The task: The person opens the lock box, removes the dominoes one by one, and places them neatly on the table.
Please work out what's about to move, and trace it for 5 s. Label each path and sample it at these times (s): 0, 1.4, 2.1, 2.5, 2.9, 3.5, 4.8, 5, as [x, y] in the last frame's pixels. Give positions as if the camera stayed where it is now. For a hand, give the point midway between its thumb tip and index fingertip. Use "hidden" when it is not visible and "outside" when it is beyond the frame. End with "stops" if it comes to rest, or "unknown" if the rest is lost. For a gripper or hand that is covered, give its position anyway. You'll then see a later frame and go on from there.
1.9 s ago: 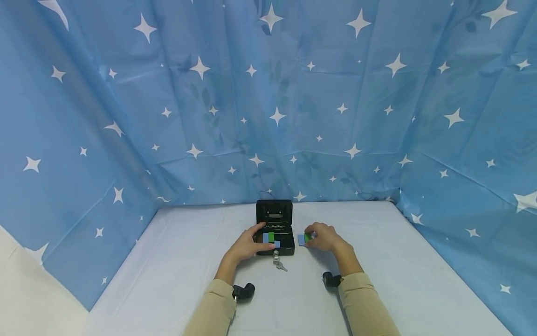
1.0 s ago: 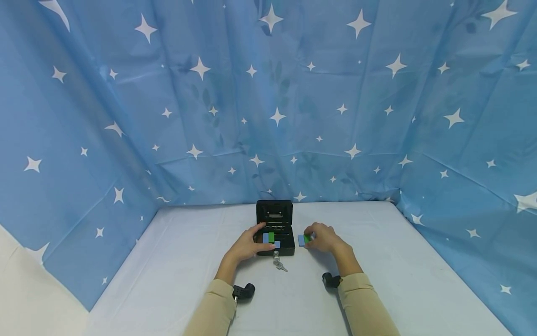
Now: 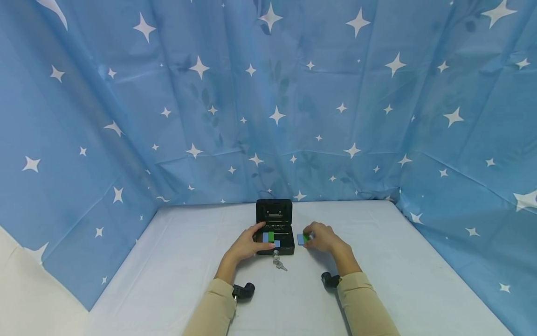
right hand: [308, 241] [297, 231] [289, 232] [286, 235] [285, 237] [284, 240] [280, 241] [280, 242]

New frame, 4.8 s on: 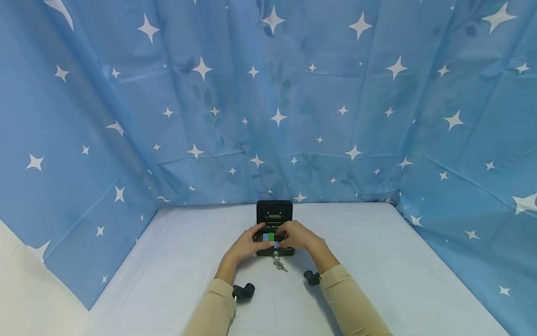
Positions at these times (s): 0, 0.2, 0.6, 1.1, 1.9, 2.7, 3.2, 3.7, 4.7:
blue domino: [277, 245] [277, 245] [277, 244] [276, 243] [277, 242] [277, 240] [277, 240] [277, 239] [278, 233]

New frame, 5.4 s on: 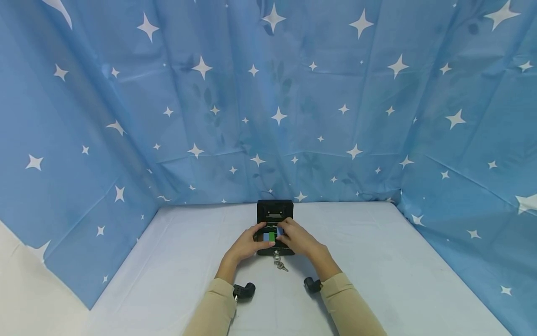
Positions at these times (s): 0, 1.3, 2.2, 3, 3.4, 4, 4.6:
blue domino: [280, 231] [289, 229] [294, 229] [299, 230] [302, 230] [305, 232] [307, 233]
right hand: [281, 232] [290, 230] [295, 231] [300, 232] [303, 233] [305, 234] [308, 237]

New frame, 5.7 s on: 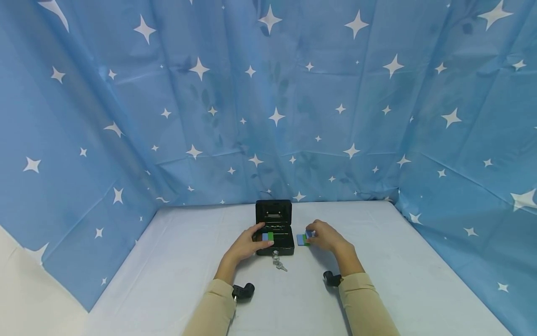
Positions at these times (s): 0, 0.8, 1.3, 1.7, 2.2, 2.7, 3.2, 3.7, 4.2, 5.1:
right hand: [311, 237] [312, 239] [313, 240] [313, 239] [313, 240] [313, 240] [313, 241] [313, 241] [310, 233] [301, 228]

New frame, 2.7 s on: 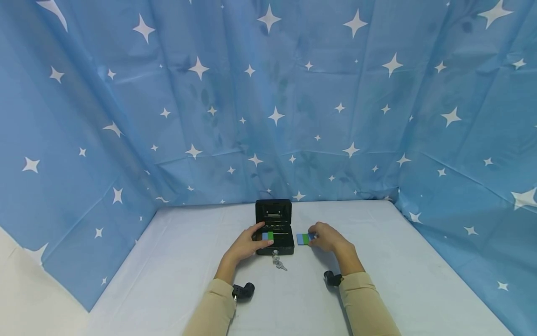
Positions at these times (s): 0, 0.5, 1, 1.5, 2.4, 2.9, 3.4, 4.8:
right hand: [313, 240] [313, 240] [313, 240] [310, 232] [301, 227] [297, 227] [296, 226] [283, 228]

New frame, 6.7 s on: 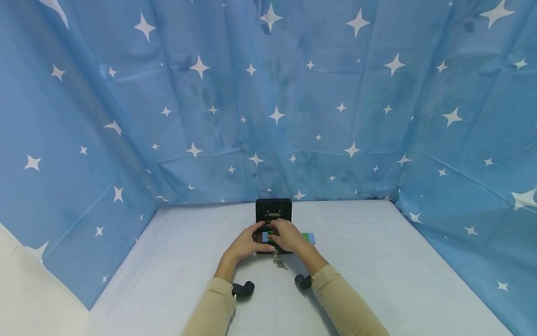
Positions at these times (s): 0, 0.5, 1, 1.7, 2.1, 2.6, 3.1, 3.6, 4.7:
green domino: [270, 235] [270, 235] [271, 235] [272, 235] [272, 236] [273, 236] [273, 236] [273, 236] [278, 225]

